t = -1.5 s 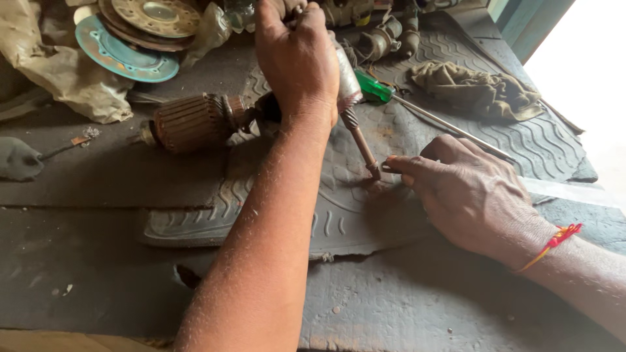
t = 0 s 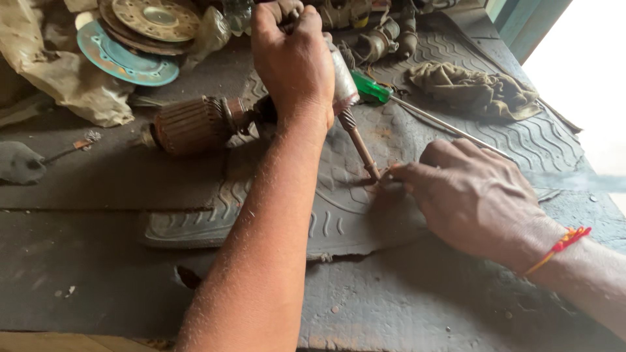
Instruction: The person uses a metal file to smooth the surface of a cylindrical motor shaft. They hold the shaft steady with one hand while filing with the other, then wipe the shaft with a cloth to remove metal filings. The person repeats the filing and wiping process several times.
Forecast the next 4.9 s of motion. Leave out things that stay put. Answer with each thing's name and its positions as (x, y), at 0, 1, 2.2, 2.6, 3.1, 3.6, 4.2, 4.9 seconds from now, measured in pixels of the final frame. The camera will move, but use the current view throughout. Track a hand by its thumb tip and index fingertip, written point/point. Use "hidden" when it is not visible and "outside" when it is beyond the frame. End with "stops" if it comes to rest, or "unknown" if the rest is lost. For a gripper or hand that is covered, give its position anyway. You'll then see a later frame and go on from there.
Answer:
silver armature with splined shaft: (344, 100) (352, 87) (348, 88) (352, 85) (355, 88) (355, 87) (359, 85) (361, 85)
flat metal file blade: (542, 181) (556, 171) (558, 172) (560, 170) (565, 169) (566, 174) (568, 171) (575, 169)
left hand: (309, 8)/(302, 9) outside/(308, 2) outside/(305, 3) outside/(308, 2) outside (321, 6)/outside outside/(316, 0) outside/(319, 2)
right hand: (421, 184)/(393, 164) (422, 174)/(400, 153) (431, 178)/(402, 161) (425, 179)/(402, 164) (425, 176)/(402, 154) (431, 187)/(406, 165) (425, 175)/(407, 152) (432, 173)/(412, 152)

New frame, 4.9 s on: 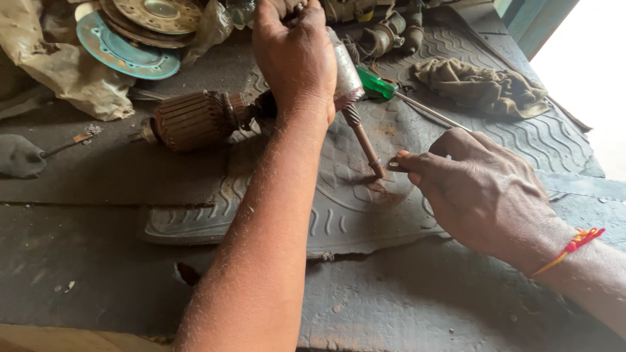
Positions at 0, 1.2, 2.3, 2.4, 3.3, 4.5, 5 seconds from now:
left hand: (313, 1)/(306, 11) outside/(309, 13) outside/(310, 11) outside/(308, 13) outside/(309, 4) outside/(309, 9) outside/(309, 4)
right hand: (415, 181)/(397, 160) (417, 184)/(392, 165) (420, 189)/(397, 170) (422, 192)/(396, 171) (416, 183)/(395, 162) (409, 179)/(392, 157) (409, 178)/(392, 156)

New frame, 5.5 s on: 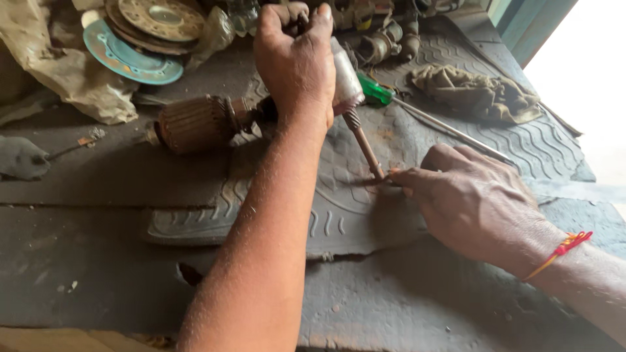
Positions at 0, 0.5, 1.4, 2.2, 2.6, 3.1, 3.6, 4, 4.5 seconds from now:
silver armature with splined shaft: (347, 98) (349, 97) (347, 98) (347, 100) (348, 99) (350, 103) (354, 107) stops
flat metal file blade: (542, 189) (542, 183) (543, 177) (543, 177) (540, 181) (547, 175) (543, 191) (541, 178) (541, 188)
left hand: (327, 5)/(307, 20) (325, 7)/(311, 17) (323, 5)/(313, 15) (318, 10)/(316, 11) (314, 4)/(318, 22) outside/(319, 14) outside/(326, 12) outside/(329, 20) (321, 6)/(320, 28)
right hand: (416, 196)/(395, 172) (417, 189)/(397, 167) (417, 191)/(396, 176) (414, 188)/(395, 170) (411, 177)/(395, 162) (424, 181)/(403, 171) (413, 180)/(397, 165) (418, 192)/(394, 173) (413, 187)/(395, 171)

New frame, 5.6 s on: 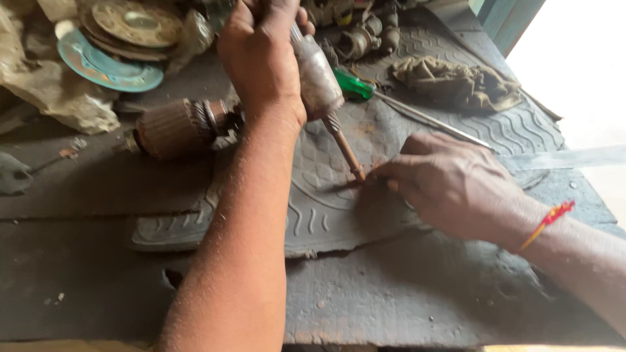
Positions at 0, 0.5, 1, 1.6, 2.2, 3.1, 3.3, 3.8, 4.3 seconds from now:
silver armature with splined shaft: (325, 101) (325, 104) (325, 102) (324, 100) (346, 115) (358, 118) (358, 114) stops
flat metal file blade: (518, 162) (522, 172) (523, 164) (525, 181) (401, 182) (390, 180) (386, 190) (396, 185) (399, 185)
left hand: outside/(290, 9) (282, 4)/(284, 22) (287, 0)/(289, 20) (300, 5)/(286, 25) (353, 34)/(313, 5) (347, 54)/(308, 37) (343, 55)/(311, 41) (347, 58)/(318, 45) (349, 53)/(323, 38)
right hand: (393, 183)/(374, 166) (397, 175)/(379, 160) (402, 184)/(377, 170) (401, 180)/(385, 160) (421, 205)/(401, 171) (445, 209)/(400, 180) (437, 209)/(395, 184) (427, 203)/(406, 183) (425, 199)/(408, 181)

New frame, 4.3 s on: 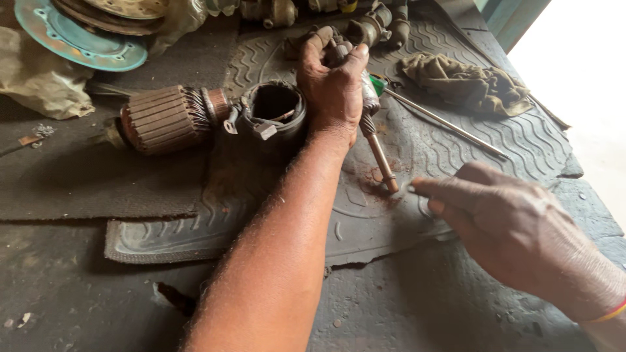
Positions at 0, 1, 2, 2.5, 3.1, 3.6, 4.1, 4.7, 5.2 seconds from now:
silver armature with splined shaft: (368, 108) (364, 112) (362, 113) (364, 115) (368, 112) (369, 114) (366, 115) (366, 115) (364, 129)
left hand: (365, 45)/(335, 27) (353, 57)/(323, 44) (349, 61)/(326, 43) (362, 66)/(327, 47) (364, 66)/(331, 45) (368, 71)/(333, 49) (369, 70)/(333, 49) (366, 72)/(331, 49) (363, 76)/(333, 54)
right hand: (442, 206)/(422, 186) (423, 201)/(407, 180) (425, 206)/(411, 185) (422, 201)/(407, 184) (430, 204)/(413, 183) (431, 202)/(414, 182) (426, 202)/(411, 184) (419, 202)/(403, 178) (430, 210)/(414, 190)

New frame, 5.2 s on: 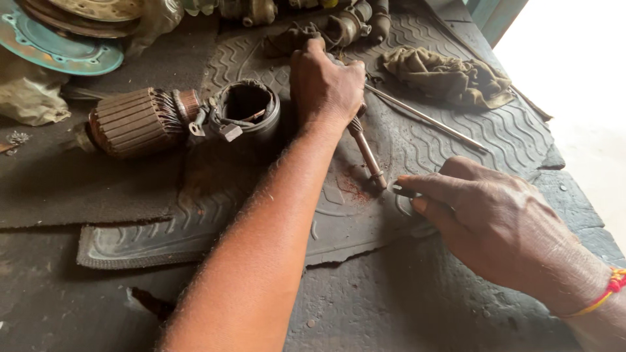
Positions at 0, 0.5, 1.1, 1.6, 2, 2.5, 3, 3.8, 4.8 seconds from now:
silver armature with splined shaft: (356, 121) (358, 128) (357, 128) (358, 129) (359, 114) (359, 131) (358, 132) (348, 132) (347, 118)
flat metal file blade: (401, 191) (392, 183) (389, 183) (389, 183) (401, 189) (399, 190) (394, 186) (403, 189) (398, 193)
left hand: (352, 66)/(321, 46) (348, 65)/(320, 41) (348, 64)/(321, 40) (349, 62)/(319, 35) (366, 74)/(326, 32) (361, 68)/(341, 44) (359, 66)/(339, 46) (341, 71)/(320, 53) (342, 61)/(325, 49)

